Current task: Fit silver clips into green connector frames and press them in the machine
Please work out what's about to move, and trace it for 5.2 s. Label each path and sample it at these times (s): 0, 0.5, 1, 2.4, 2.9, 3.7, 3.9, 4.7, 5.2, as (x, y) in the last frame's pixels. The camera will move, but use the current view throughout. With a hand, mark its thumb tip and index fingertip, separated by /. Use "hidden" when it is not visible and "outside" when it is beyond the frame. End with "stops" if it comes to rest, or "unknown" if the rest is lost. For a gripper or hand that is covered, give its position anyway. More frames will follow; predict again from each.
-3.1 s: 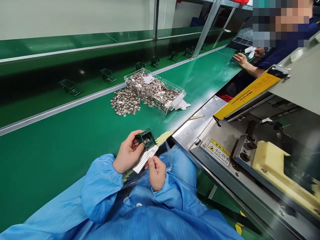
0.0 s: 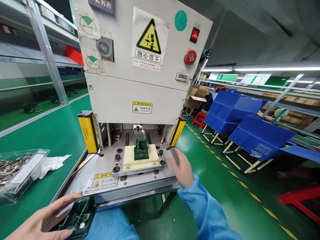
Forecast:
right hand: (169, 158)/(171, 150) (182, 167)/(181, 173) (181, 168)/(183, 171) outside outside outside outside outside outside

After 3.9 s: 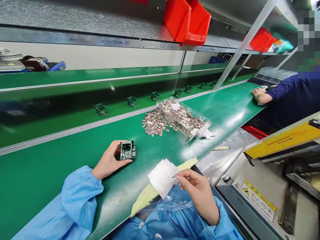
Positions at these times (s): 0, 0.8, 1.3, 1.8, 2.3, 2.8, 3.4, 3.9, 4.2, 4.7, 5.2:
green connector frame: (127, 151) (171, 186) (170, 187) (173, 195) (177, 165) (176, 164) (176, 173) (178, 175) (177, 172) (180, 175) hidden
left hand: (132, 159)/(128, 144) (173, 195)/(171, 175) (169, 188)/(168, 176) (172, 197)/(172, 184) (178, 170)/(172, 157) (177, 169)/(173, 157) (175, 175)/(173, 162) (176, 178)/(175, 165) (175, 177)/(174, 164) (180, 180)/(177, 166) outside
right hand: (177, 175)/(176, 178) (174, 187)/(175, 193) (173, 188)/(176, 189) (174, 197)/(182, 200) (176, 184)/(173, 188) (173, 187)/(169, 197) (188, 186)/(183, 185) (178, 175)/(178, 177) (179, 172)/(177, 176) (184, 186)/(193, 167) unknown

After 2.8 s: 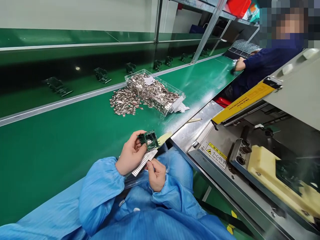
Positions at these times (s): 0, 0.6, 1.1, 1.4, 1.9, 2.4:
green connector frame: (149, 140) (148, 149) (150, 150) (149, 148) (149, 150) outside
left hand: (149, 145)/(146, 134) (146, 150)/(145, 139) (147, 153)/(147, 141) (146, 153)/(145, 141) (149, 155)/(147, 142) (286, 195)/(281, 162)
right hand: (148, 161)/(145, 171) (160, 158)/(156, 158) (150, 151)/(149, 152) (150, 147)/(148, 151) (152, 159)/(163, 140) outside

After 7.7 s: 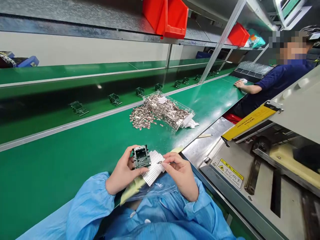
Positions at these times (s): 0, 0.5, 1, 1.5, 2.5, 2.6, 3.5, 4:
green connector frame: (142, 157) (152, 167) (153, 169) (154, 170) (156, 179) (157, 180) (163, 152) (161, 150)
left hand: (147, 168)/(140, 148) (153, 175)/(151, 157) (150, 172)/(154, 161) (151, 173)/(153, 162) (155, 182)/(156, 170) (157, 183)/(157, 171) (164, 156)/(160, 146) (162, 155)/(157, 144)
right hand: (163, 163)/(163, 165) (156, 172)/(156, 174) (156, 171)/(157, 175) (153, 172)/(160, 172) (157, 179)/(168, 183) (158, 181)/(168, 185) (163, 170)/(159, 179) (165, 176)/(166, 182)

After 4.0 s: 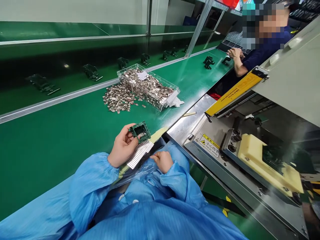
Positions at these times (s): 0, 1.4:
green connector frame: (141, 133) (165, 163)
left hand: (143, 138)/(138, 127) (159, 164)/(164, 147)
right hand: (151, 156)/(152, 161) (171, 187)/(176, 147)

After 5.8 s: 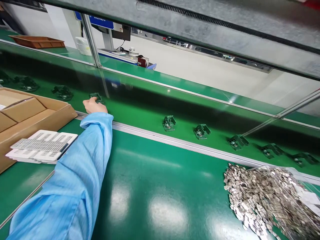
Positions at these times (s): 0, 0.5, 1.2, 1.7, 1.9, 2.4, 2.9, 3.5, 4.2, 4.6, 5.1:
green connector frame: (95, 99) (141, 126) (143, 152) (159, 165) (162, 166) outside hidden hidden hidden hidden hidden
left hand: (103, 100)/(98, 98) (140, 134)/(141, 133) (157, 161)/(133, 140) (168, 177)/(152, 145) (173, 192)/(151, 145) outside unknown

